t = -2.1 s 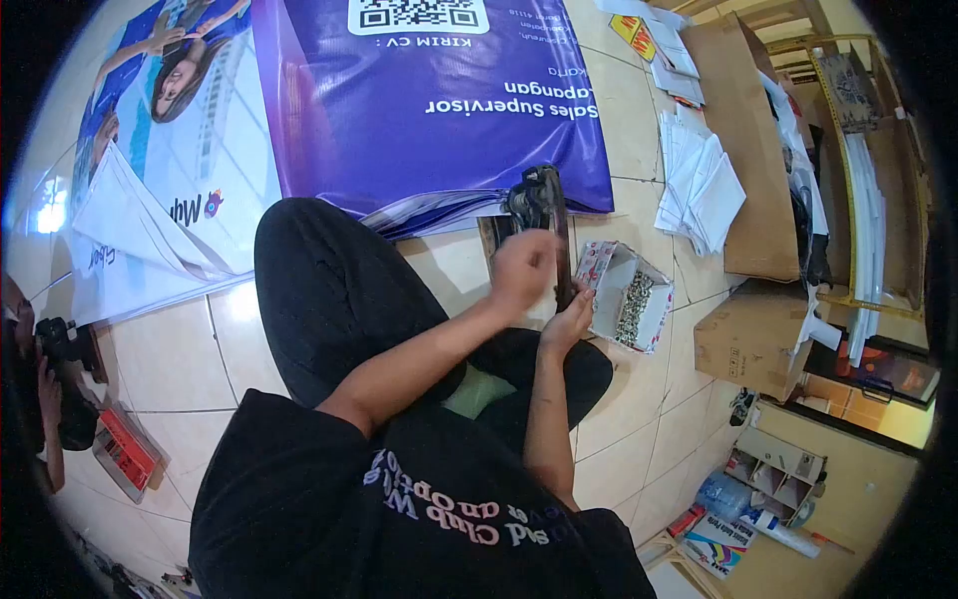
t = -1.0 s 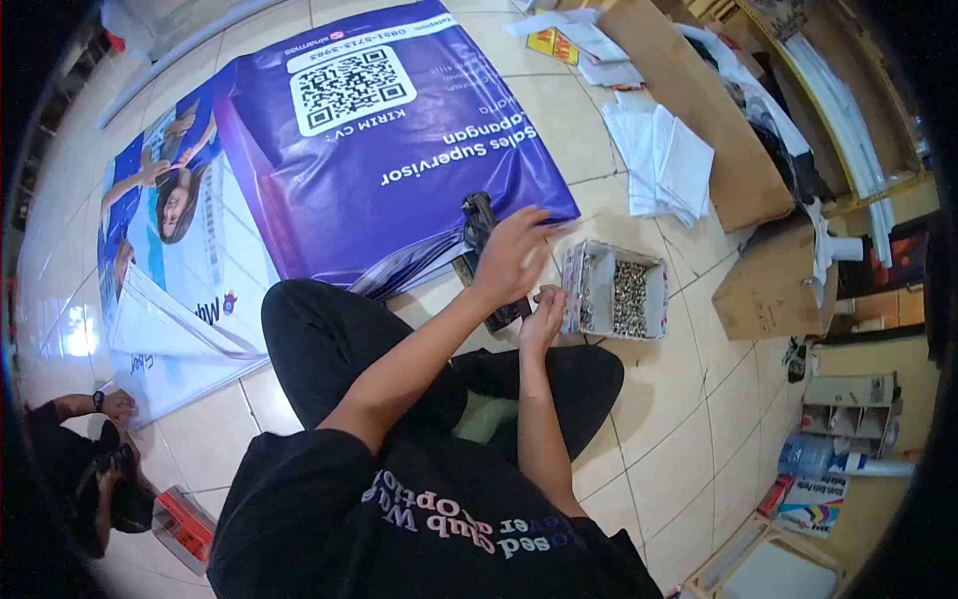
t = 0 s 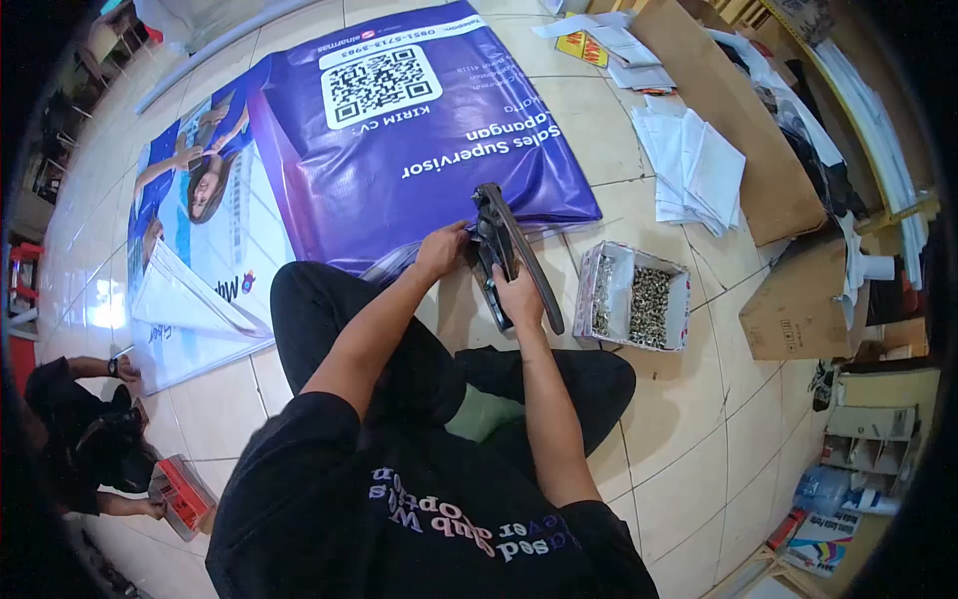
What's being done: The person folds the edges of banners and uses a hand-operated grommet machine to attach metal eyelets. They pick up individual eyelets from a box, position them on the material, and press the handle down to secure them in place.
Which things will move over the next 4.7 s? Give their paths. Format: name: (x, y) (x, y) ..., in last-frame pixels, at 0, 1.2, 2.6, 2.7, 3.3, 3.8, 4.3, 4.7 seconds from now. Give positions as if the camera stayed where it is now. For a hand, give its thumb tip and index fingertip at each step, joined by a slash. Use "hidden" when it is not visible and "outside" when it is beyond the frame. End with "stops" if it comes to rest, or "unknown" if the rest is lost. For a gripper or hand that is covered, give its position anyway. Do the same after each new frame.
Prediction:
black hand-lever grommet press: (497, 249) (516, 293) stops
stack of purple vinyl banners: (410, 142) (408, 149) (402, 160) stops
left hand: (464, 244)/(469, 239) (478, 224)/(479, 211) (459, 254)/(460, 248) (459, 252)/(459, 246) stops
right hand: (499, 270)/(516, 264) (637, 330)/(642, 322) (499, 275)/(494, 271) (496, 272)/(492, 269) (492, 266)/(482, 255) (506, 257)/(491, 236) (484, 247)/(473, 240) (487, 244)/(471, 236)

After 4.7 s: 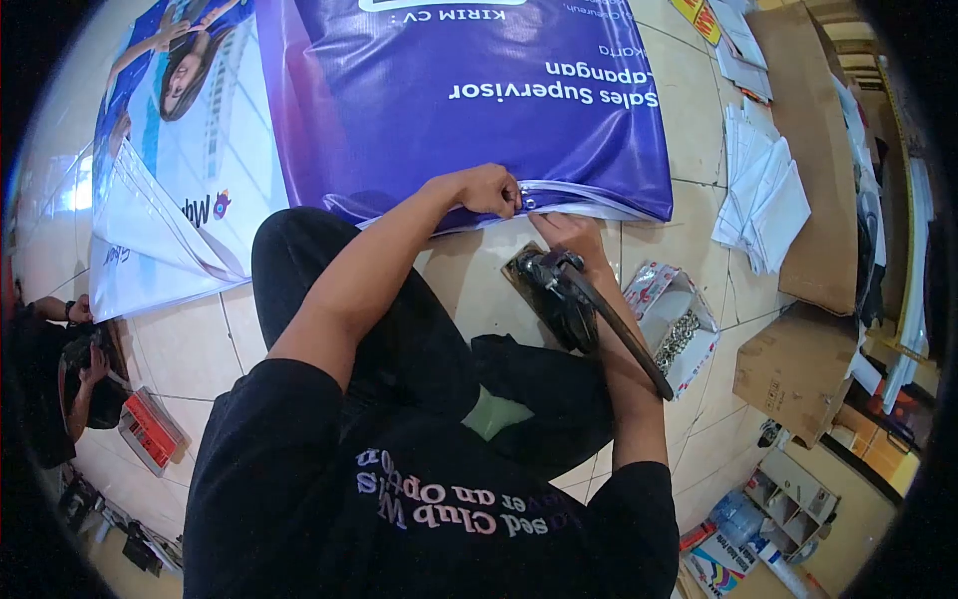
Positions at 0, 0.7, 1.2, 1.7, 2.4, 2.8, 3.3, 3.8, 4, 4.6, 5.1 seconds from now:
black hand-lever grommet press: (558, 295) (558, 295) (558, 295) (558, 295) (558, 288) (573, 265) (556, 255) (561, 248) stops
left hand: (506, 214)/(503, 209) (506, 213)/(501, 211) (504, 211)/(501, 208) (511, 221)/(506, 210) (518, 231)/(523, 221) (519, 231)/(521, 225) (513, 237)/(519, 230) (519, 240)/(518, 236) (533, 249)/(532, 248) (530, 222)/(529, 240) (532, 224)/(535, 238)
right hand: (544, 225)/(528, 212) (547, 224)/(535, 213) (536, 224)/(535, 221) (547, 239)/(544, 224) (558, 295)/(571, 286) (576, 259)/(584, 259) (555, 250)/(567, 244) (561, 243)/(574, 241) (626, 284)/(627, 270) (635, 320)/(636, 321) (637, 323)/(638, 325)

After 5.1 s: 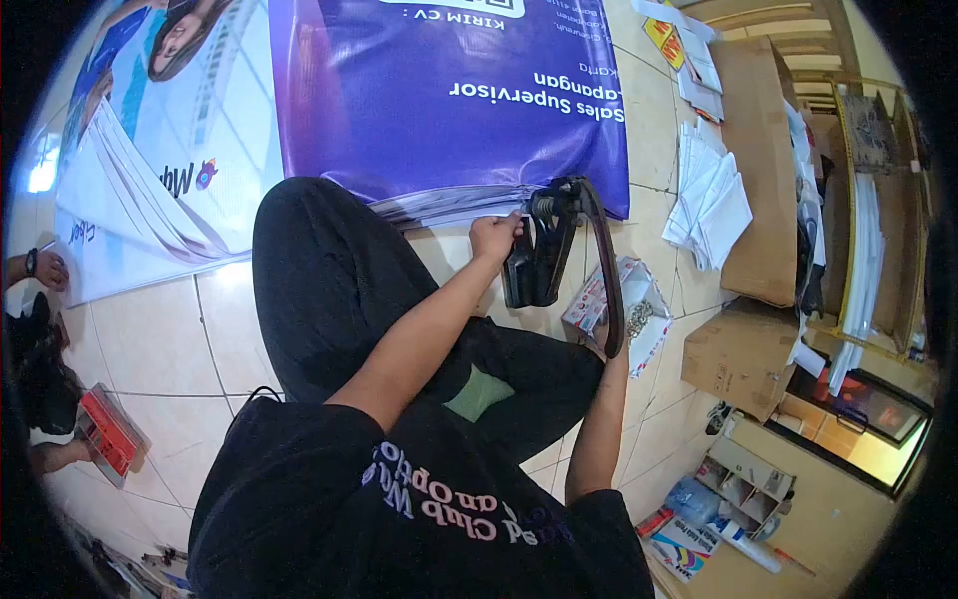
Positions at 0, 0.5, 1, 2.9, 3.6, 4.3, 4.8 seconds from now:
left hand: (517, 213)/(517, 226) (518, 214)/(520, 223) (517, 215)/(518, 226) (517, 214)/(517, 227) (516, 216)/(514, 227) (517, 215)/(517, 225) (510, 205)/(506, 210)
right hand: (604, 306)/(603, 308) (615, 313)/(616, 310) (620, 292)/(623, 288) (552, 306)/(554, 294) (560, 218)/(555, 213) (615, 311)/(591, 318) (603, 308)/(578, 312)

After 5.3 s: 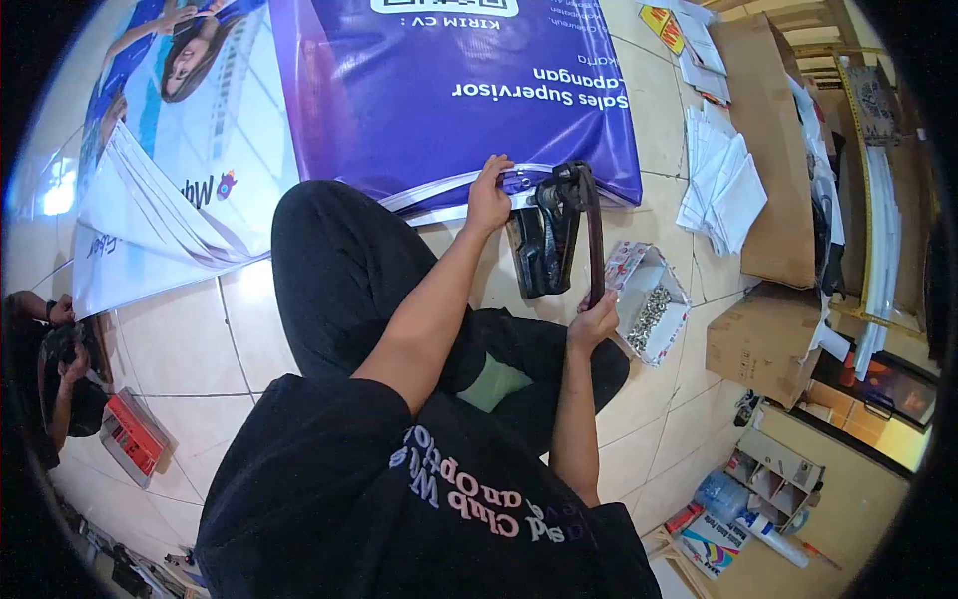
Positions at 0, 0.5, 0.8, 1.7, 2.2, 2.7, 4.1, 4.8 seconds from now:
black hand-lever grommet press: (552, 228) (556, 222) (559, 219) (553, 221) (554, 271) stops
stack of purple vinyl banners: (455, 82) (456, 83) (456, 83) (462, 69) (470, 68) (489, 73) (457, 77) (453, 78)
left hand: (497, 192)/(511, 164) (652, 275)/(659, 251) (658, 262)/(655, 236) (512, 184)/(514, 203) (514, 190)/(505, 191) (534, 201)/(540, 182) (503, 212)/(501, 207) (508, 207)/(506, 203)
right hand: (612, 292)/(587, 300) (663, 310)/(660, 298) (632, 278)/(643, 267) (558, 234)/(561, 226) (602, 314)/(604, 298) (634, 334)/(639, 326) (660, 344)/(658, 344) unknown

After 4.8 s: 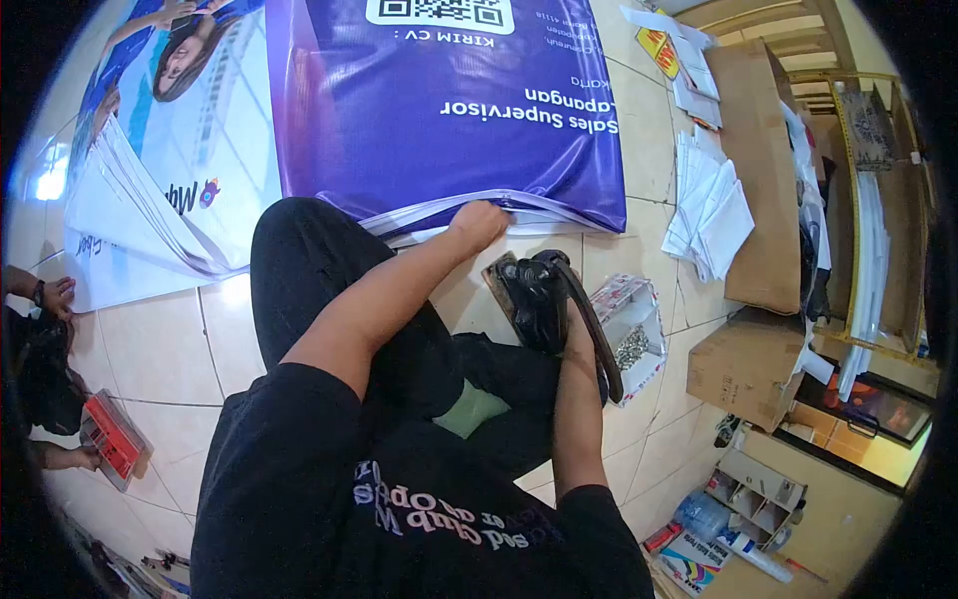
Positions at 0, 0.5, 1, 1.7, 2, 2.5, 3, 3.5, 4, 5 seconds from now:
black hand-lever grommet press: (537, 298) (537, 298) (537, 298) (537, 298) (537, 298) (537, 298) (537, 298) (537, 298) (536, 296) (533, 257)
left hand: (492, 231)/(489, 227) (489, 220)/(498, 209) (498, 235)/(498, 220) (491, 222)/(496, 220) (494, 224)/(493, 214) (495, 227)/(492, 219) (495, 225)/(492, 219) (502, 215)/(497, 208) (493, 238)/(494, 235) (499, 242)/(506, 231)

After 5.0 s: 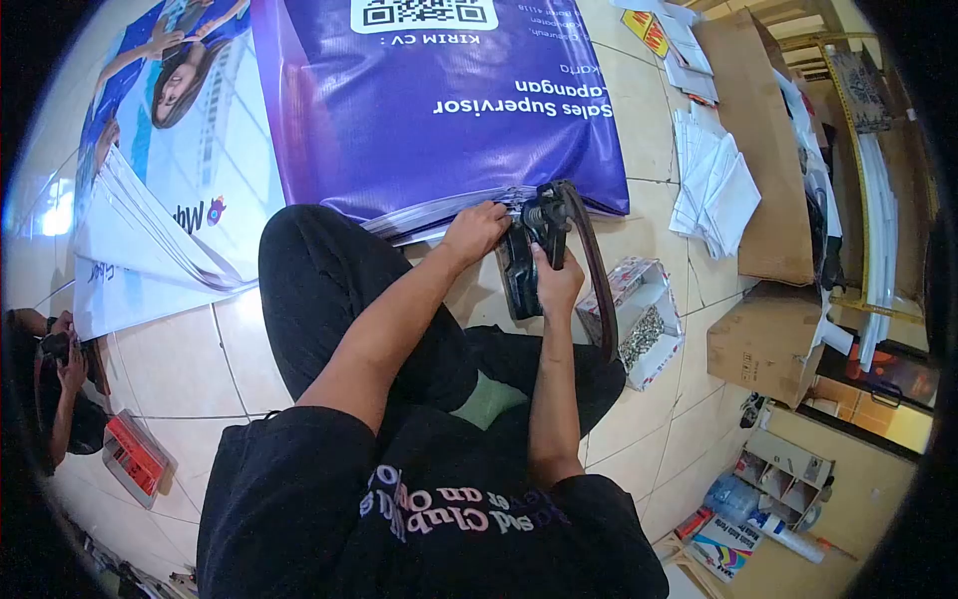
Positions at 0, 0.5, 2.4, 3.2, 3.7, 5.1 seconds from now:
left hand: (502, 232)/(507, 221) (500, 232)/(498, 231) (506, 202)/(497, 214) (508, 211)/(510, 225) stops
right hand: (536, 248)/(543, 247) (536, 242)/(546, 237) (543, 217)/(541, 212) (544, 222)/(539, 219) (545, 230)/(540, 226) (591, 307)/(595, 297)

